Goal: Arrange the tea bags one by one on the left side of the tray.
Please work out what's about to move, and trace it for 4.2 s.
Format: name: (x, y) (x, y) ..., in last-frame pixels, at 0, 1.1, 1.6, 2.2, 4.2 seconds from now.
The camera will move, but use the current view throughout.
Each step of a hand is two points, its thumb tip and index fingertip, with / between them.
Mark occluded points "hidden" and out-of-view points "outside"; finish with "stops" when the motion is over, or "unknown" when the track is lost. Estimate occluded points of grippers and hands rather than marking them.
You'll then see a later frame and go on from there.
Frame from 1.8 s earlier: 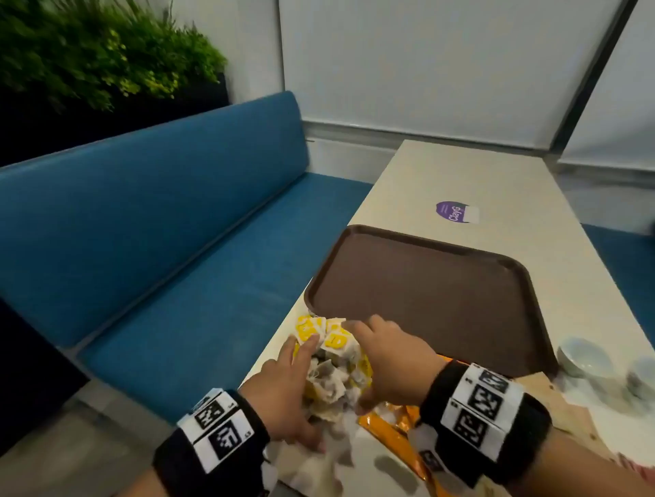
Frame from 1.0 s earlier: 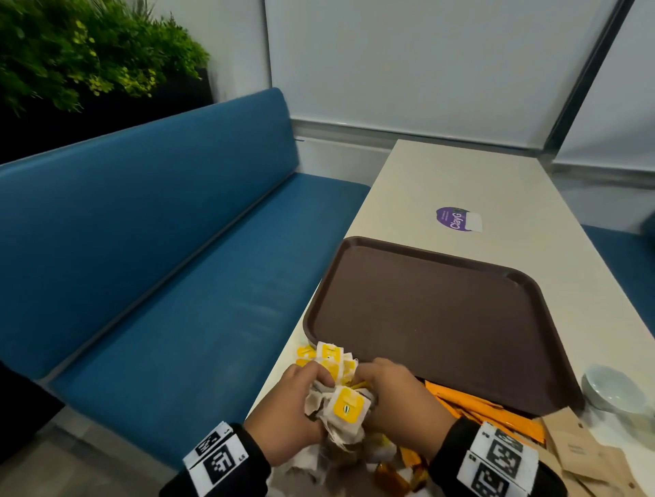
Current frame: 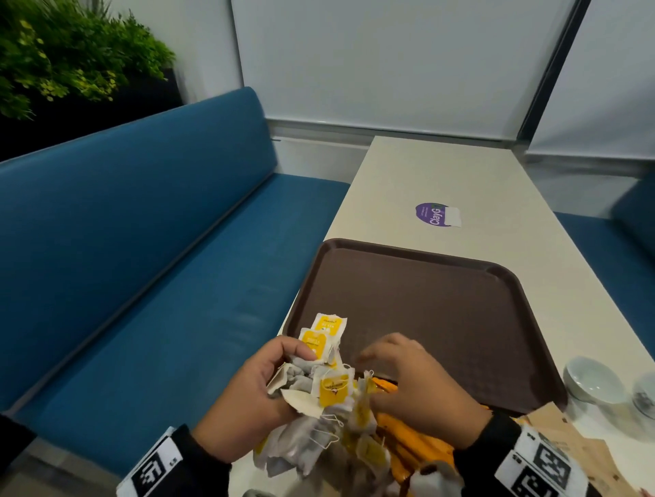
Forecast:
bunch of tea bags: (310, 400) (376, 362) (353, 350) (318, 344) (315, 318)
left hand: (323, 418)/(318, 365) (401, 357)/(386, 327) (366, 345)/(359, 320) (337, 333)/(340, 322) (323, 336)/(318, 314)
right hand: (360, 390)/(346, 358) (406, 323)/(368, 324) (418, 317)/(419, 316) (373, 370)/(365, 343) (336, 245)/(344, 253)

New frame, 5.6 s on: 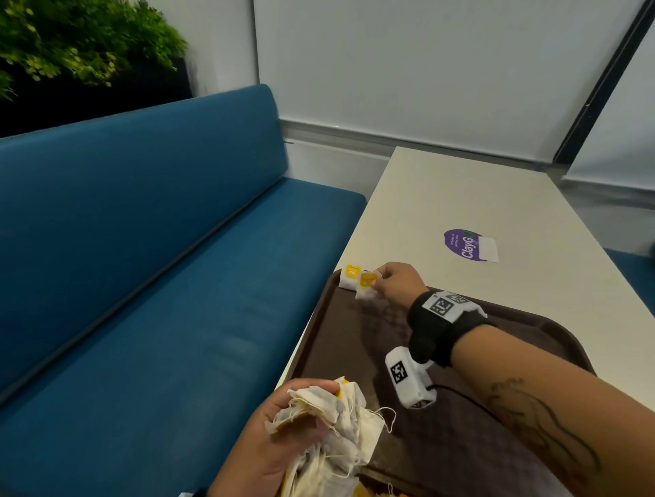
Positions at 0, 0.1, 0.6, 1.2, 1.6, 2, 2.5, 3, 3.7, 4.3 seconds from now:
bunch of tea bags: (330, 436) (328, 427) (326, 428) (338, 477) outside outside outside (341, 478) (307, 440) (312, 459)
yellow-tagged tea bag: (366, 285) (361, 285) (344, 280) stops
yellow-tagged tea bag: hidden hidden hidden hidden (395, 459) (408, 443) (401, 426) (361, 398) (343, 286) (344, 284)
left hand: (339, 482)/(343, 413) (335, 478)/(340, 410) (332, 478)/(341, 409) outside/(358, 426) outside/(378, 440) outside/(384, 440) (392, 494)/(394, 443) (369, 464)/(368, 426) (309, 463)/(320, 429) (332, 491)/(327, 431)
right hand: (371, 284)/(371, 283) (367, 286)/(367, 283) (356, 291)/(358, 273) (359, 381)/(364, 382) (388, 429)/(389, 423) (412, 391)/(411, 397) (398, 380)/(396, 349) (358, 387)/(373, 395) (349, 285)/(354, 288) (360, 295)/(360, 286)

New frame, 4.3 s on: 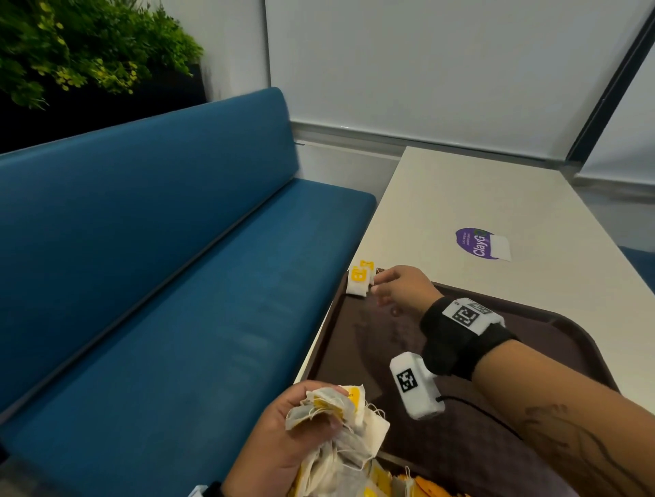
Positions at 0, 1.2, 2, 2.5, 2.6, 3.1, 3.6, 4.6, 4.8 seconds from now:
bunch of tea bags: (338, 439) (372, 483) (349, 470) (336, 462) (339, 475) (352, 493) (319, 453) (317, 444) (331, 461)
yellow-tagged tea bag: hidden (393, 332) (356, 284) stops
yellow-tagged tea bag: hidden (414, 452) (390, 443) (376, 438) (384, 445) (409, 464) (387, 311) (352, 292) (355, 298)
yellow-tagged tea bag: hidden hidden hidden hidden hidden hidden hidden (296, 400) (312, 415)
left hand: (358, 467)/(350, 415) (398, 494)/(387, 420) unknown
right hand: (375, 292)/(375, 283) (409, 315)/(409, 323) (361, 278)/(363, 278) (379, 357)/(371, 342) (392, 396)/(376, 371) (422, 458)/(424, 448) (397, 321)/(390, 308) (361, 299)/(367, 285) (364, 367)/(359, 350)

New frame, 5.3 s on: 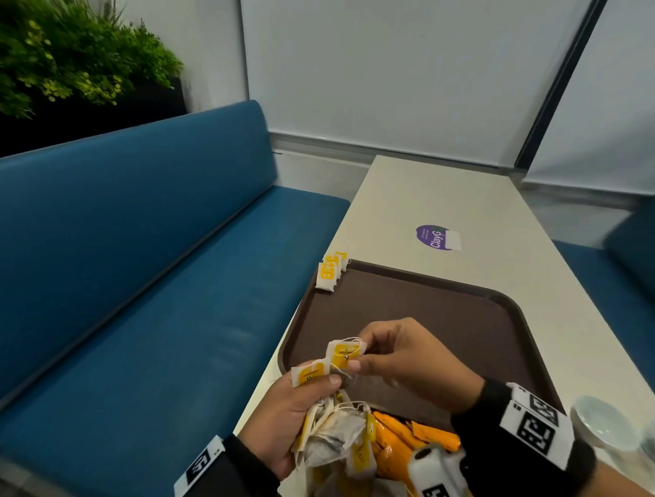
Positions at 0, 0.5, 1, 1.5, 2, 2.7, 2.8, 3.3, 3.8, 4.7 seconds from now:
bunch of tea bags: (327, 420) (299, 411) (288, 392) (297, 399) (340, 436) (304, 402) (300, 399) (291, 394) (303, 396) (349, 419)
yellow-tagged tea bag: (345, 356) (338, 279) (325, 282) (323, 281) (323, 281) (323, 281) hidden hidden hidden hidden
yellow-tagged tea bag: (310, 373) (279, 367) (270, 358) (285, 358) (333, 366) (333, 286) (327, 287) stops
left hand: (344, 383)/(353, 373) (321, 381)/(319, 362) (299, 372)/(309, 356) (327, 374)/(325, 358) (365, 400)/(369, 375) (312, 364)/(318, 357) (307, 361)/(313, 354) (299, 360)/(306, 355) (309, 359)/(313, 346) (354, 377)/(351, 363)
right hand: (346, 365)/(351, 362) (344, 276)/(346, 281) (317, 271)/(332, 273) (326, 284)/(330, 278) (340, 365)/(342, 362) (339, 284)/(339, 285) (333, 286)/(334, 285) (326, 274)/(328, 281) (327, 330)/(330, 328) (383, 361)/(383, 366)

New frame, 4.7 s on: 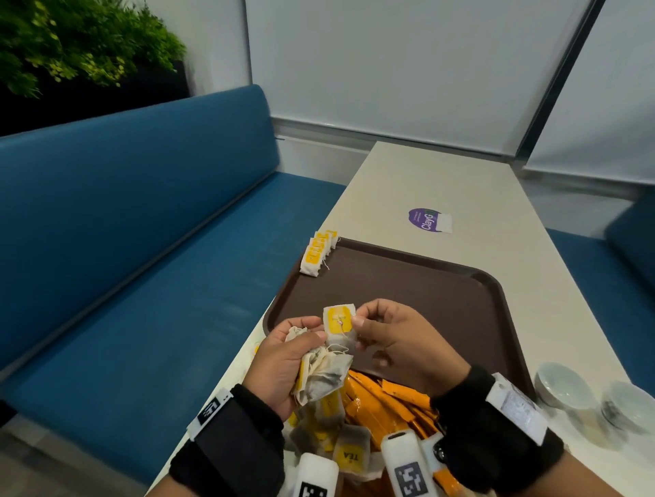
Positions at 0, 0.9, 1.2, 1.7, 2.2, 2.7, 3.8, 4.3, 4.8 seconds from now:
bunch of tea bags: (319, 369) (252, 350) (240, 355) (278, 340) (319, 337) (316, 331) (267, 318) (253, 329) (257, 331)
yellow-tagged tea bag: (340, 325) (314, 272) (310, 270) (307, 268) (307, 268) (307, 268) (307, 268) hidden hidden
yellow-tagged tea bag: hidden hidden hidden hidden hidden (337, 317) (316, 277) (304, 268) (303, 273)
yellow-tagged tea bag: hidden hidden hidden hidden hidden hidden (289, 315) (270, 326) (278, 329)
left hand: (326, 334)/(324, 321) (263, 317)/(261, 311) (253, 321)/(251, 315) (284, 306)/(283, 298) (318, 295)/(319, 296) (320, 304)/(323, 297) (278, 303)/(271, 291) (260, 313)/(257, 304) (269, 320)/(267, 306)
right hand: (352, 319)/(352, 323) (315, 270)/(317, 265) (304, 249)/(316, 252) (314, 282)/(317, 279) (315, 330)/(319, 313) (328, 329)/(333, 307) (320, 280)/(323, 280) (307, 270)/(310, 264) (309, 276)/(311, 273)

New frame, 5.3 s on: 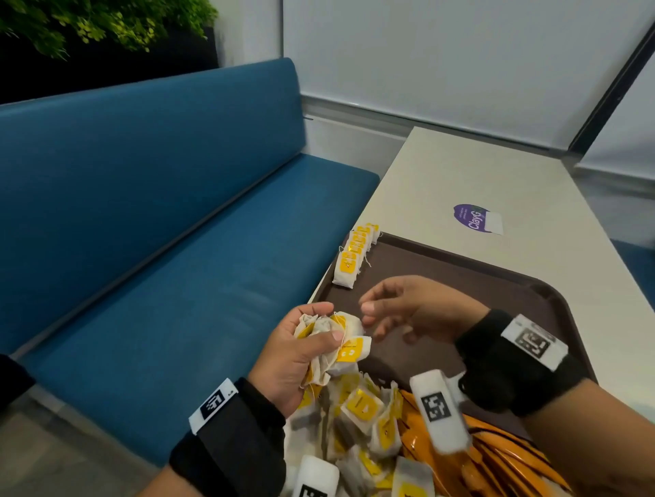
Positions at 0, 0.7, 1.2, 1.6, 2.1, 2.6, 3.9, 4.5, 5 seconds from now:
bunch of tea bags: (327, 344) (335, 341) (309, 336) (302, 336) (310, 337) (333, 341) (300, 341) (296, 340) (319, 350)
yellow-tagged tea bag: hidden (370, 326) (352, 271) (344, 281) (342, 278) (342, 278) (342, 278) hidden hidden
yellow-tagged tea bag: (353, 349) (365, 357) (333, 340) (326, 340) (335, 344) (362, 355) (357, 282) (336, 285) (334, 285)
left hand: (347, 338)/(338, 307) (358, 345)/(350, 294) (325, 329)/(319, 293) (320, 329)/(313, 295) (329, 334)/(321, 295) (356, 337)/(350, 297) (318, 328)/(310, 305) (314, 327)/(306, 304) (337, 347)/(330, 307)
right hand: (358, 311)/(359, 307) (374, 318)/(379, 322) (358, 272)/(362, 273) (354, 284)/(353, 283) (360, 276)/(360, 271) (363, 358)/(363, 330) (353, 267)/(357, 274) (342, 267)/(342, 272) (340, 317)/(346, 312)

